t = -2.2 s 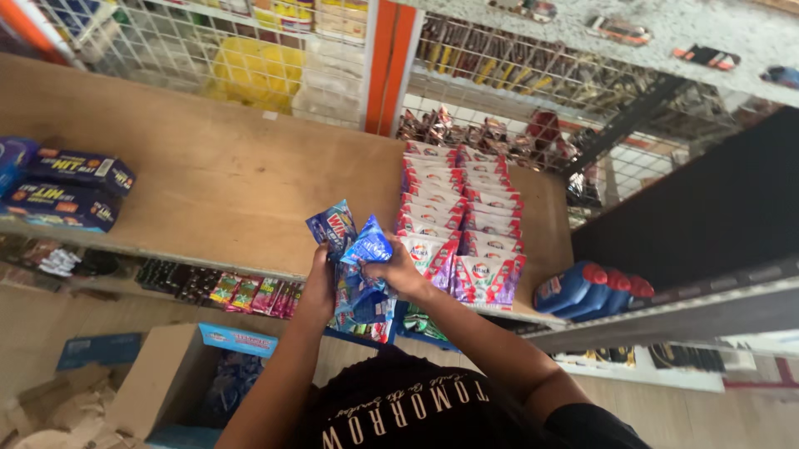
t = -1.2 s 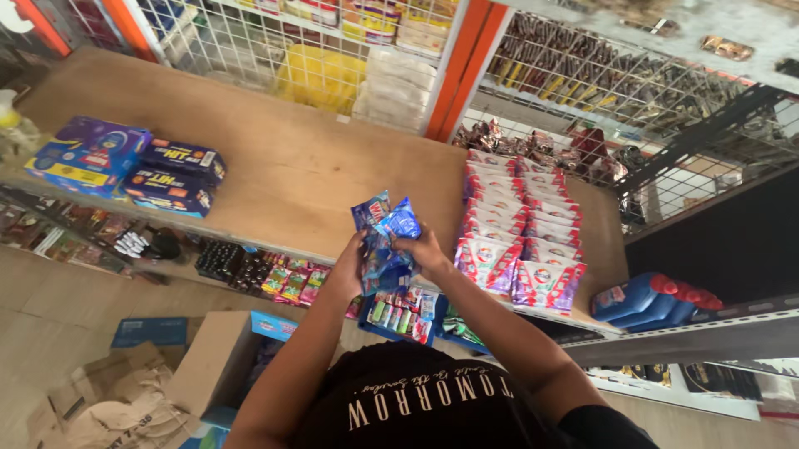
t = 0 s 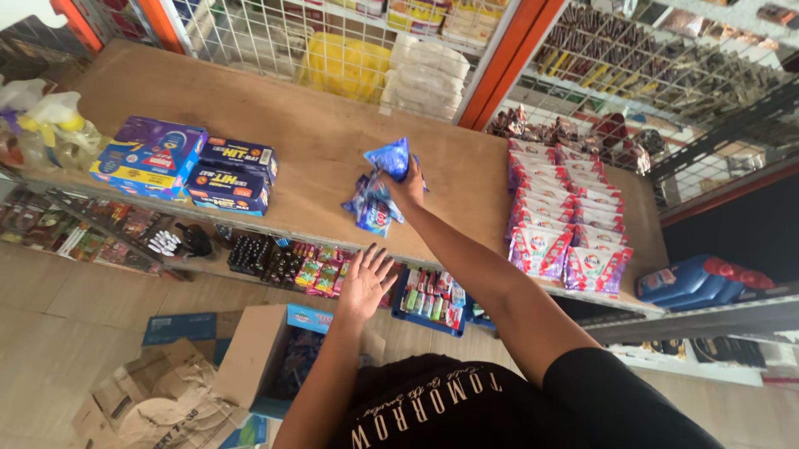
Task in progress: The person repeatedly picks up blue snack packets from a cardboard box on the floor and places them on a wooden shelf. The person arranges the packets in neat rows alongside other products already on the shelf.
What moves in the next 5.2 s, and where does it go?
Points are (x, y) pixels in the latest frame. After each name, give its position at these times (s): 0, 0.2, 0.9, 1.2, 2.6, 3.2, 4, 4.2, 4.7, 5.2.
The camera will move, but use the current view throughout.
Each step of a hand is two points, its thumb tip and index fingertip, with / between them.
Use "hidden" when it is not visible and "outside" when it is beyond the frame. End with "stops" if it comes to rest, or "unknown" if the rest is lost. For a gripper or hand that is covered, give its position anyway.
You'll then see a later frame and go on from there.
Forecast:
blue Wings packet: (390, 158) (404, 159) (451, 286) (538, 293) (749, 370) (751, 366) (772, 373) (773, 373) (788, 359) (748, 343)
left hand: (358, 255)/(376, 244) (362, 252)/(378, 242) (428, 301)/(427, 297) (472, 302)/(470, 299) (595, 366)/(590, 358) (613, 365)/(605, 361) (622, 365)/(618, 358) (614, 359)/(611, 353) (598, 339)/(602, 333) (612, 336)/(601, 323)
right hand: (380, 174)/(403, 154) (391, 172)/(406, 162) (445, 299)/(441, 286) (487, 306)/(486, 296) (627, 368)/(621, 354) (626, 361)/(622, 350) (635, 361)/(628, 352) (641, 365)/(634, 351) (657, 358)/(660, 345) (641, 337)/(634, 323)

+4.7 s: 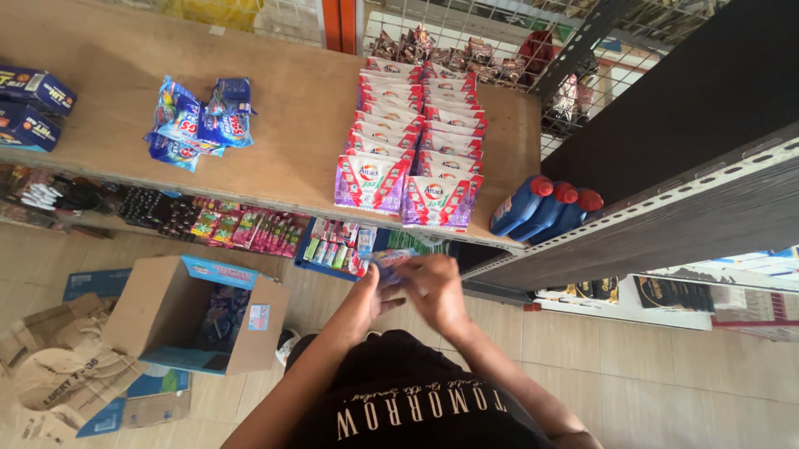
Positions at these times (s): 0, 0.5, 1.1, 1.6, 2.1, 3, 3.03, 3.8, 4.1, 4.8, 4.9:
blue Wings packet: (392, 267) (370, 254) (300, 234) (213, 203) (239, 154) (274, 88) stops
blue Wings packet: (232, 94) (232, 94) (232, 94) (232, 94) (232, 94) (232, 94) (220, 114) (161, 209) (174, 224) (274, 111) (270, 105)
left hand: (371, 269)/(393, 264) (374, 265)/(374, 253) (321, 248)/(325, 240) (237, 252)/(236, 240) (207, 269)/(218, 259) (176, 257)/(187, 249) (176, 256)/(187, 249) (193, 234)/(196, 220) (209, 247)/(216, 237) (203, 258)/(210, 250) (204, 255)/(209, 245)
right hand: (403, 283)/(400, 269) (405, 264)/(406, 250) (356, 245)/(354, 239) (289, 216)/(291, 212) (275, 194)/(281, 171) (243, 135)/(235, 108) (241, 135)/(232, 111) (212, 215)/(209, 207) (222, 222)/(222, 218) (303, 129)/(307, 100) (286, 136)/(298, 107)

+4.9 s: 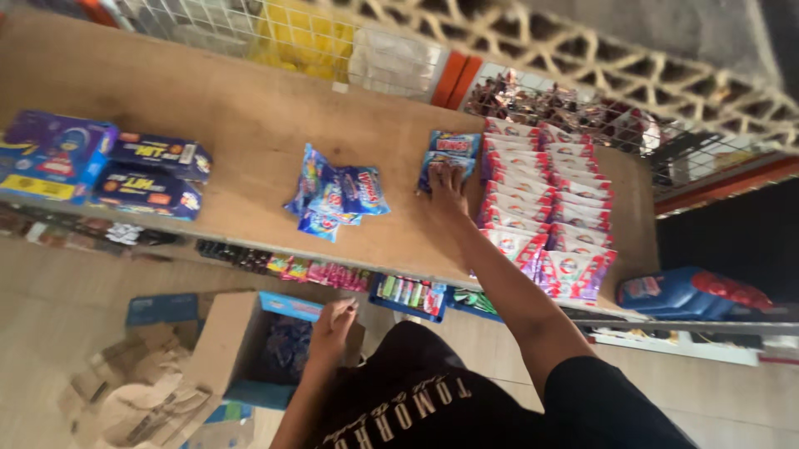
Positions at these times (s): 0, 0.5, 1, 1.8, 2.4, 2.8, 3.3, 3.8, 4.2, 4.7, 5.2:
blue Wings packet: (363, 190) (363, 190) (386, 186) (393, 323) (367, 355) (377, 344) (393, 339) (444, 200) (447, 190) stops
blue Wings packet: hidden hidden hidden (345, 209) (345, 209) (345, 209) (345, 209) (345, 209) (345, 209) (331, 208) (339, 285)
left hand: (349, 312)/(350, 301) (350, 311)/(351, 298) (347, 317)/(350, 304) (377, 323)/(378, 312) (350, 333)/(351, 336) (368, 346)/(365, 334) (384, 344)/(383, 335) (371, 329)/(374, 320) (346, 323)/(351, 313) (324, 332)/(329, 320) (338, 321)/(338, 307)
right hand: (421, 189)/(436, 161) (377, 198)/(394, 186) (398, 191)/(405, 189) (409, 318)/(408, 314) (381, 331)/(377, 333) (391, 349)/(387, 340) (404, 333)/(399, 326) (453, 196)/(460, 178) (418, 213)/(437, 189) (329, 208)/(347, 161) (363, 278)/(365, 258)

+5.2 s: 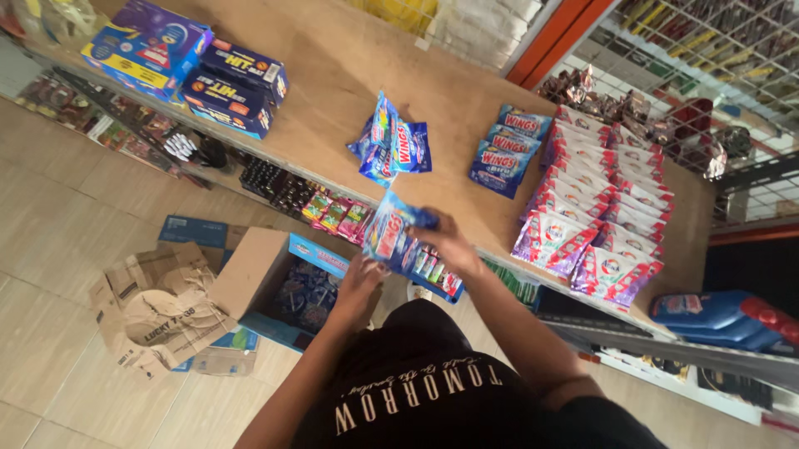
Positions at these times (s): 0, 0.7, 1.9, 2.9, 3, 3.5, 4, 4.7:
blue Wings packet: (396, 233) (504, 184) (522, 172) stops
blue Wings packet: (411, 147) (411, 147) (417, 149) (454, 275) (474, 242) (518, 197) (515, 188) (515, 188)
blue Wings packet: (382, 121) (382, 121) (382, 121) (382, 121) (382, 121) (382, 121) (382, 121) (415, 134)
left hand: (378, 272)/(378, 260) (402, 281)/(406, 274) (378, 281)/(380, 272) (404, 276)/(408, 268) (404, 278)/(406, 268) (404, 280)/(408, 273) (385, 281)/(392, 276) (367, 282)/(374, 273)
right hand: (411, 234)/(413, 216) (501, 199)/(515, 185) (421, 164)/(429, 152) (453, 267)/(456, 249) (474, 241)/(478, 228) (473, 217)/(494, 193) (423, 185)/(430, 158) (428, 145)/(428, 142)

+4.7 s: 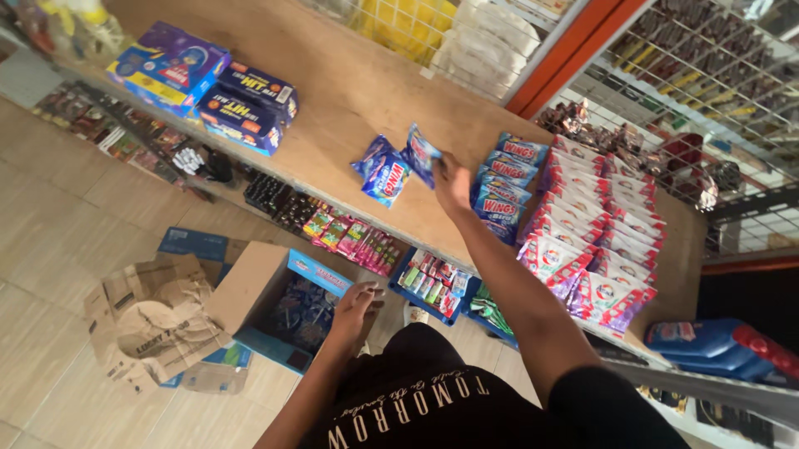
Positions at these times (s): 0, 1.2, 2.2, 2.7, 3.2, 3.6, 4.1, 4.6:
blue Wings packet: (422, 153) (420, 312) (473, 249) (503, 229) (504, 215) (508, 204) stops
blue Wings packet: (373, 155) (373, 155) (373, 155) (373, 155) (373, 155) (373, 155) (373, 155) (383, 169)
left hand: (368, 294)/(375, 286) (411, 305)/(414, 301) (402, 299)/(398, 278) (401, 297)/(401, 282) (403, 293)/(405, 281) (392, 290)/(395, 279) (359, 305)/(361, 293) (377, 301)/(379, 292)
right hand: (434, 165)/(434, 162) (436, 307)/(434, 301) (491, 249)/(495, 237) (474, 240)/(488, 222) (466, 230)/(480, 211) (462, 215)/(480, 192) (376, 185)/(380, 168) (382, 198)/(401, 174)

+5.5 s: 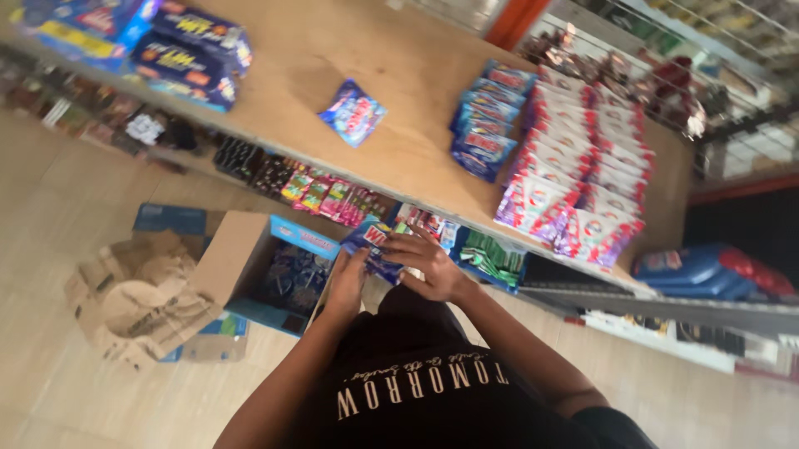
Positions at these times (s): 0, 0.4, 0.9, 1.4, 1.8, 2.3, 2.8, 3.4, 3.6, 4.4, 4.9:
blue Wings packet: (376, 249) (391, 256) (411, 256) (455, 197) (464, 160) (474, 163) stops
blue Wings packet: (353, 114) (353, 114) (353, 114) (353, 114) (353, 114) (353, 114) (335, 121) (368, 184) (368, 240) (395, 251) (406, 250)
left hand: (363, 249)/(367, 237) (378, 258)/(381, 248) (390, 256)/(397, 250) (374, 252)/(379, 249) (378, 254)/(382, 248) (362, 254)/(369, 248) (331, 260)/(339, 253) (362, 247)/(371, 244) (345, 236)/(374, 243) (373, 259)/(374, 249) (382, 260)/(383, 252)
right hand: (401, 275)/(385, 254) (404, 255)/(403, 244) (424, 238)/(423, 234) (467, 194)/(464, 183) (470, 163)/(471, 141) (414, 163)/(423, 144) (330, 151)/(340, 118) (375, 205)/(372, 182) (388, 250)/(376, 230) (411, 260)/(408, 249) (413, 263)/(410, 248)

